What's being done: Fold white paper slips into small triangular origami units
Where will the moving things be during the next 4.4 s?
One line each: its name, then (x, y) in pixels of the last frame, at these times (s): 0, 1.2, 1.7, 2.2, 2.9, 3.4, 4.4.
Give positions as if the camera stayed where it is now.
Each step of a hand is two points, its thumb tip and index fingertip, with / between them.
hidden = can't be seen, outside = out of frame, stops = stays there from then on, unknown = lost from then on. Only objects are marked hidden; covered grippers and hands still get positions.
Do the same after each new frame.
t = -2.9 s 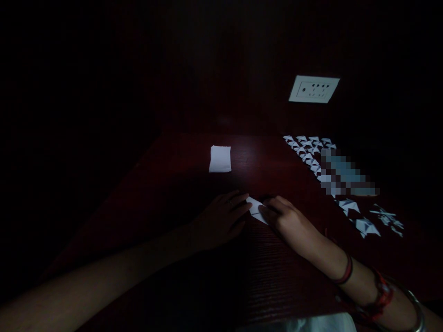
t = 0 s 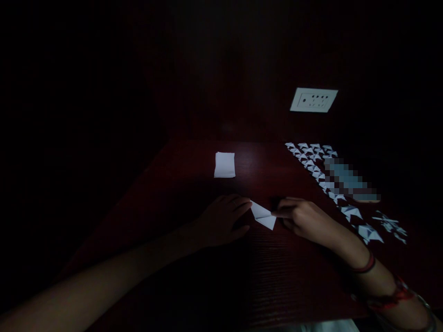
left hand: (249, 228)/(254, 205) (248, 229)/(256, 207) (248, 228)/(255, 206) (249, 228)/(258, 205) (259, 260)/(269, 230) (260, 260)/(274, 236) (257, 253)/(267, 230)
right hand: (284, 218)/(271, 219) (271, 215)/(265, 213) (278, 218)/(273, 219) (272, 217)/(264, 209) (263, 202)/(259, 195) (260, 206)/(259, 202) (263, 203)/(261, 199)

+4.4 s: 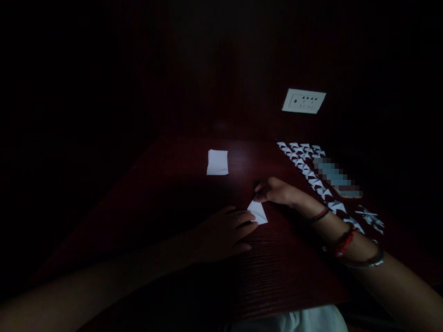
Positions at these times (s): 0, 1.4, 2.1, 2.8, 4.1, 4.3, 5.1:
left hand: (251, 248)/(260, 226) (249, 244)/(254, 219) stops
right hand: (256, 200)/(254, 196) (264, 203)/(261, 206) (270, 219)/(262, 222) (271, 218)/(260, 220) (265, 218)/(255, 209) (263, 217)/(253, 209) (262, 210)/(258, 209)

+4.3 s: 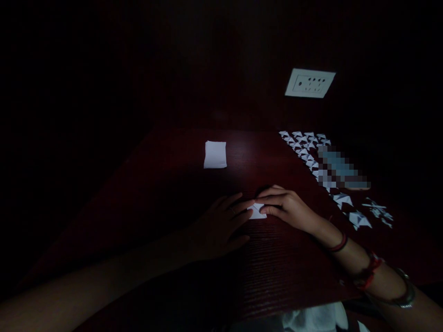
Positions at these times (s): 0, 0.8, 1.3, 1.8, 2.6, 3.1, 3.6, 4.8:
white paper slip, partly folded: (257, 211) (260, 212) (260, 213) (259, 213) (258, 211) (258, 212) (240, 201) (243, 207)
left hand: (248, 240)/(255, 214) (247, 239)/(257, 217) (248, 238)/(256, 216) (248, 239)/(256, 216) (247, 239)/(256, 217) (243, 225)/(253, 204) (233, 204)/(238, 199) (236, 206)/(241, 204)
right hand: (262, 213)/(252, 205) (261, 205)/(257, 204) (262, 207)/(255, 206) (264, 208)/(254, 206) (265, 208)/(255, 200) (264, 201)/(262, 204) (246, 200)/(245, 202) (251, 206)/(246, 207)

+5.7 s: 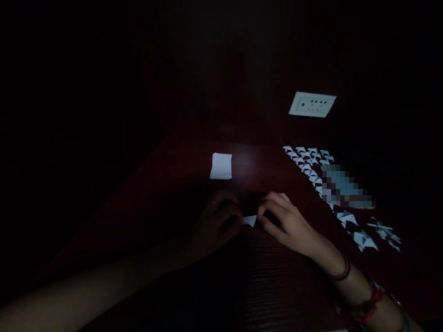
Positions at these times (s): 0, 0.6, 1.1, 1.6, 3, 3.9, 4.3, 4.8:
right hand: (264, 218)/(260, 219) (263, 221)/(258, 222) (271, 213)/(268, 214) (262, 218)/(257, 219) (261, 221)/(258, 221) (256, 221)/(252, 221) (253, 222)/(250, 222) (257, 222)/(256, 226)

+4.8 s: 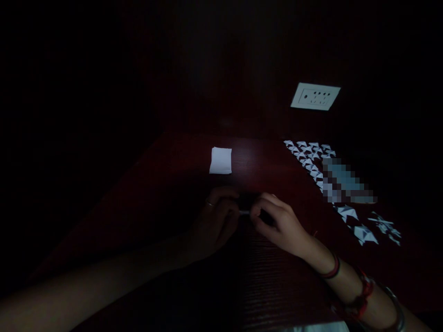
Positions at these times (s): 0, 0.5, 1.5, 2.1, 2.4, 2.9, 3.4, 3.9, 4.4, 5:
left hand: (233, 210)/(239, 211) (237, 212)/(242, 213) (231, 205)/(235, 208) (244, 214)/(243, 207) (236, 212)/(242, 200) (244, 223)/(245, 218) (239, 213)/(244, 212) (241, 219)/(245, 213) (240, 211)/(244, 211) (244, 221)/(248, 214)
right hand: (257, 217)/(256, 221) (256, 217)/(250, 214) (259, 213)/(258, 218) (258, 205)/(261, 213) (257, 212)/(259, 216) (256, 220)/(254, 221) (255, 217)/(255, 219) (260, 207)/(258, 208) (258, 220)/(248, 212) (258, 215)/(252, 213)

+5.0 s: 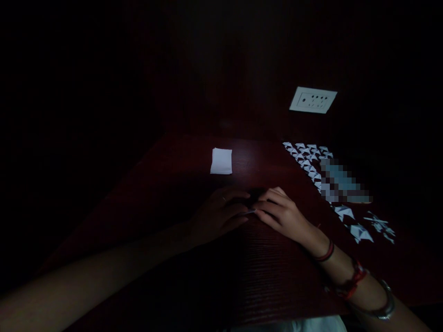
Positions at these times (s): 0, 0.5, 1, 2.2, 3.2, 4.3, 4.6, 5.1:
white paper slip, partly folded: (251, 211) (248, 212) (252, 217) (259, 216) (258, 217) (258, 216) (263, 214) (257, 209)
left hand: (245, 218)/(248, 212) (241, 214)/(245, 214) (244, 224)/(249, 223) (245, 223)/(253, 220) (244, 223)/(253, 222) (243, 223)/(253, 222) (246, 231)/(253, 222) (248, 234)/(255, 221)
right hand: (258, 213)/(252, 211) (257, 216)/(253, 214) (260, 217)/(251, 212) (265, 197)/(266, 197) (265, 210)/(253, 206) (273, 207)/(271, 212) (279, 206)/(275, 211) (269, 206)/(267, 203)

